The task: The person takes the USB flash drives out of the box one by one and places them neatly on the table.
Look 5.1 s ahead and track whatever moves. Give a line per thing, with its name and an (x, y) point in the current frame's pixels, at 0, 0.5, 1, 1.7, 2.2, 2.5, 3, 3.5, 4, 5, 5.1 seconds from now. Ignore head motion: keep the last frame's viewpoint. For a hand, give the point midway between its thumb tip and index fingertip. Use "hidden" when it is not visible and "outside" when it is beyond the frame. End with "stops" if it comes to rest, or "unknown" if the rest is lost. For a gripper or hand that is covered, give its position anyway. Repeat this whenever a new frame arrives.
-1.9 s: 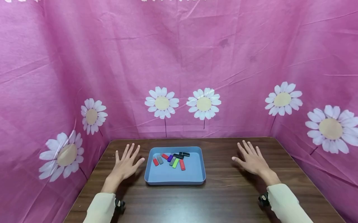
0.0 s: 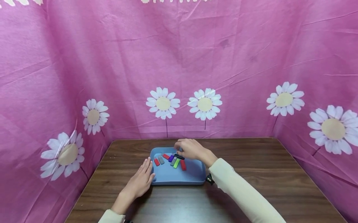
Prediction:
gray USB flash drive: (161, 160) (161, 160) (161, 160) (161, 158) (161, 158) (162, 158) (166, 155) (171, 154) (180, 151) (195, 148) (197, 148)
right hand: (179, 153) (170, 153) (162, 156) (161, 162) (161, 163) (161, 162) (166, 159) (172, 157) (181, 154) (197, 151) (199, 150)

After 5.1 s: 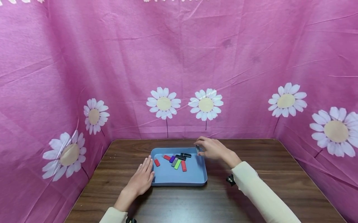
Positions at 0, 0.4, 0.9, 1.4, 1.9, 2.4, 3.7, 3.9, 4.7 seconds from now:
gray USB flash drive: (198, 149) (206, 150) (214, 151) (216, 153) (215, 155) (215, 155) hidden hidden (215, 154)
right hand: (200, 151) (209, 151) (217, 152) (218, 154) (218, 156) (218, 156) (208, 153) (203, 153) (180, 156)

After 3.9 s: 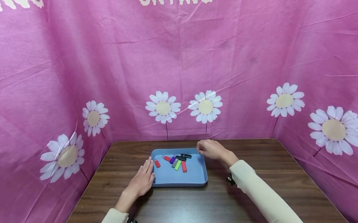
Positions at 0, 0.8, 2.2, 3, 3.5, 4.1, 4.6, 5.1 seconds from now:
right hand: (202, 154) (180, 157) (171, 163) (165, 161) (168, 165) stops

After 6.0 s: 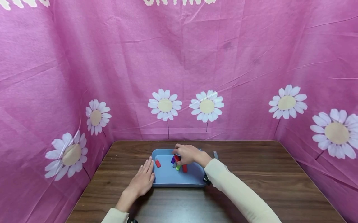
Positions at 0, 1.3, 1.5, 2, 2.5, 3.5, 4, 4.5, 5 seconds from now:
red USB flash drive: (177, 159) (195, 155) (199, 155) (209, 152) (217, 152) (224, 153) (224, 155) stops
right hand: (178, 161) (197, 157) (201, 156) (211, 153) (220, 152) (227, 153) (228, 155) stops

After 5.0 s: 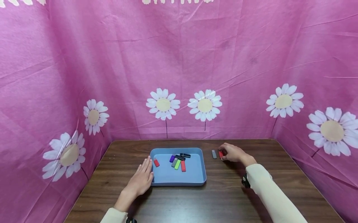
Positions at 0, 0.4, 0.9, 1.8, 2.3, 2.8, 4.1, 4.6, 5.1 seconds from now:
right hand: (224, 156) (225, 157) (224, 154) (208, 153) (197, 154) (190, 154) (175, 156) (175, 163) (171, 162)

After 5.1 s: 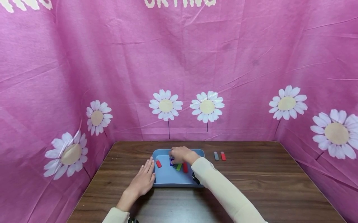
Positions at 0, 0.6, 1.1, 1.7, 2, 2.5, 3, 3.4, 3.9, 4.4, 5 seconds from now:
purple USB flash drive: (172, 162) (172, 161) (172, 161) (172, 160) (172, 160) (176, 159) (183, 158) (189, 157) (196, 156) (205, 154) (214, 152)
right hand: (173, 162) (174, 164) (174, 164) (173, 164) (173, 163) (177, 162) (184, 162) (191, 160) (198, 158) (207, 156) (216, 155)

